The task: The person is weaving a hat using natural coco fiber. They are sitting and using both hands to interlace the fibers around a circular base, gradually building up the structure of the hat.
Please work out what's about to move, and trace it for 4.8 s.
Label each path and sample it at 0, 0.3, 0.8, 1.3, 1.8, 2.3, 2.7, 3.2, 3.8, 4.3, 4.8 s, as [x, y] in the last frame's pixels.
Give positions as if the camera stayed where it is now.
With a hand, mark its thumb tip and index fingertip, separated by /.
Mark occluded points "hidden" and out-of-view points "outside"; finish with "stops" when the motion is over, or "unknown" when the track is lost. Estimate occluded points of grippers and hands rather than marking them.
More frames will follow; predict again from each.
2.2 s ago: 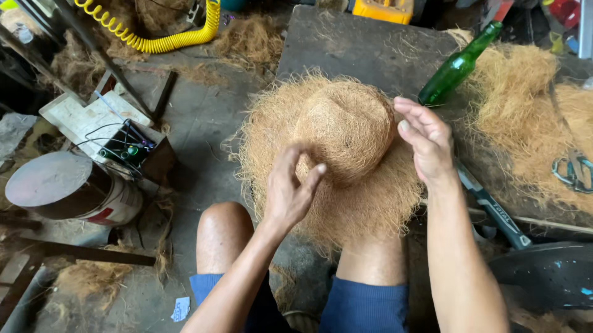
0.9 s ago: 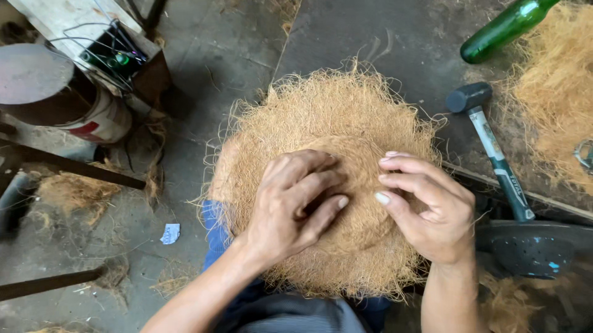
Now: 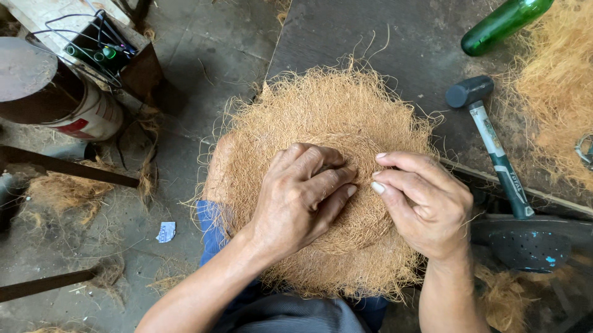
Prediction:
woven coco fiber hat: [329, 183] [328, 183] [326, 183] [325, 183] [323, 185] [322, 183] [323, 183] [310, 177] [313, 171] [312, 173] [312, 179]
left hand: [357, 188]/[358, 173] [358, 186]/[357, 170] [349, 183]/[352, 174] [354, 176]/[353, 168] [352, 177]/[352, 168] [350, 175]/[350, 169] [341, 262]/[294, 156] [343, 254]/[315, 155] [347, 257]/[333, 148] [348, 256]/[337, 146] [352, 259]/[350, 148]
right hand: [377, 180]/[376, 175] [372, 180]/[373, 172] [375, 173]/[375, 171] [368, 172]/[371, 165] [368, 168]/[369, 168] [356, 170]/[362, 166] [372, 170]/[374, 167] [375, 171]/[372, 166] [378, 177]/[379, 167] [382, 177]/[383, 167] [381, 181]/[380, 173]

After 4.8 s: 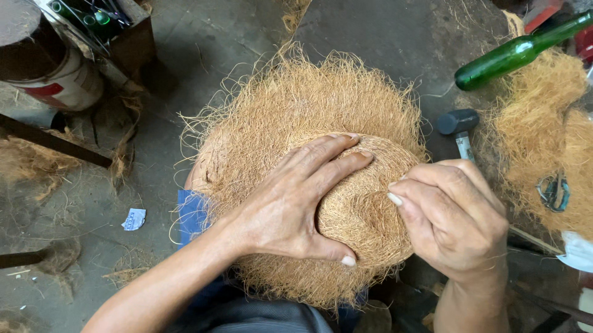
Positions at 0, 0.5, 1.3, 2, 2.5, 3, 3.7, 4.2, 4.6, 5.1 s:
woven coco fiber hat: [324, 183] [325, 185] [326, 189] [324, 192] [324, 194] [313, 187] [294, 172] [305, 170] [294, 170] [287, 169]
left hand: [353, 267]/[365, 157] [358, 266]/[377, 160] [362, 268]/[383, 166] [360, 271]/[384, 172] [358, 272]/[378, 173] [339, 264]/[347, 157] [321, 241]/[274, 155] [328, 239]/[285, 157] [330, 227]/[288, 159] [322, 245]/[280, 169]
right hand: [398, 194]/[393, 186] [388, 193]/[391, 188] [386, 202]/[380, 195] [374, 203]/[371, 201] [369, 208]/[363, 201] [440, 208]/[433, 192] [368, 163]/[369, 149] [369, 158]/[372, 155] [315, 214]/[319, 198] [313, 212]/[315, 206]

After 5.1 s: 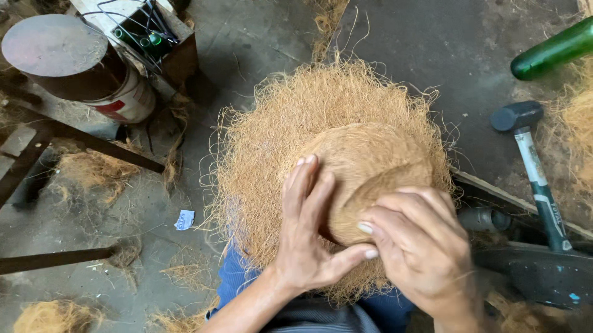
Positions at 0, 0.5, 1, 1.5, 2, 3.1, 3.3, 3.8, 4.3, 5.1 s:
left hand: [373, 253]/[329, 178] [359, 226]/[359, 212] [360, 223]/[360, 214] [376, 221]/[371, 211] [372, 223]/[368, 215] [360, 211]/[359, 198] [360, 207]/[359, 199] [360, 207]/[362, 200] [382, 222]/[379, 212] [367, 250]/[340, 164]
right hand: [364, 221]/[365, 214] [375, 217]/[372, 212] [390, 223]/[388, 210] [387, 217]/[387, 212] [410, 221]/[409, 205] [422, 216]/[424, 198] [401, 217]/[404, 200] [393, 214]/[396, 209] [407, 212]/[405, 198] [416, 217]/[415, 202]

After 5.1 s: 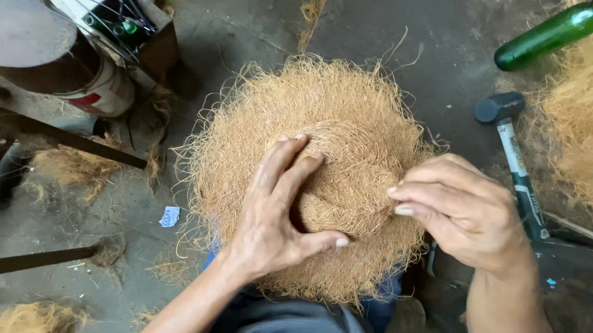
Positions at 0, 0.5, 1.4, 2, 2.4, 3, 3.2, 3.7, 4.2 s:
woven coco fiber hat: [313, 180] [318, 177] [319, 172] [322, 172] [322, 171] [325, 171] [326, 171] [319, 171] [319, 171]
left hand: [345, 245]/[317, 157] [334, 222]/[331, 124] [358, 213]/[359, 200] [361, 213]/[357, 202] [360, 211]/[361, 200] [357, 212]/[359, 198] [361, 212]/[362, 200] [362, 214]/[360, 203] [363, 214]/[357, 205]
right hand: [395, 210]/[393, 195] [380, 212]/[384, 195] [398, 200]/[396, 192] [379, 203]/[382, 203] [381, 204]/[385, 198] [404, 196]/[404, 192] [392, 195]/[404, 206] [380, 192]/[410, 203] [385, 184]/[408, 200]

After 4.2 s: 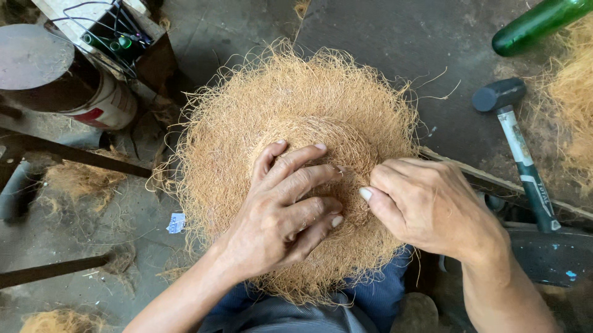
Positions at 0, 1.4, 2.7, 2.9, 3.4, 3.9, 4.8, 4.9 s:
woven coco fiber hat: [300, 176] [282, 177] [289, 170] stops
left hand: [343, 219]/[338, 209] [300, 225]/[304, 161] [350, 227]/[290, 160] [352, 222]/[295, 156] [353, 218]/[298, 152] [345, 205]/[299, 144] [341, 200]/[328, 183] [338, 197]/[330, 185]
right hand: [369, 185]/[394, 200] [316, 221]/[328, 202] [351, 201]/[340, 195] [345, 197]/[337, 187] [339, 190]/[334, 186] [339, 182]/[331, 180] [376, 141]/[364, 125] [371, 141]/[363, 126]

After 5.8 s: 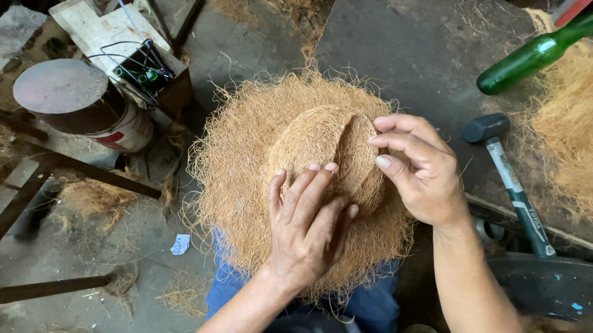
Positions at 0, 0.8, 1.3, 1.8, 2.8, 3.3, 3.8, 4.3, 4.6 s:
woven coco fiber hat: [308, 180] [304, 178] [300, 181] [309, 184] [304, 198] [298, 196] stops
left hand: [355, 207]/[346, 199] [366, 231]/[314, 169] [365, 225]/[315, 166] [353, 227]/[302, 167] [308, 226]/[310, 206] [310, 213]/[310, 205] [316, 217]/[319, 204] [331, 218]/[328, 215] [345, 228]/[342, 209]
right hand: [379, 156]/[372, 142] [352, 206]/[345, 202] [343, 211]/[344, 203] [423, 155]/[422, 129] [343, 220]/[343, 209] [358, 209]/[354, 202] [341, 219]/[347, 214] [374, 221]/[371, 207] [355, 217]/[361, 215]

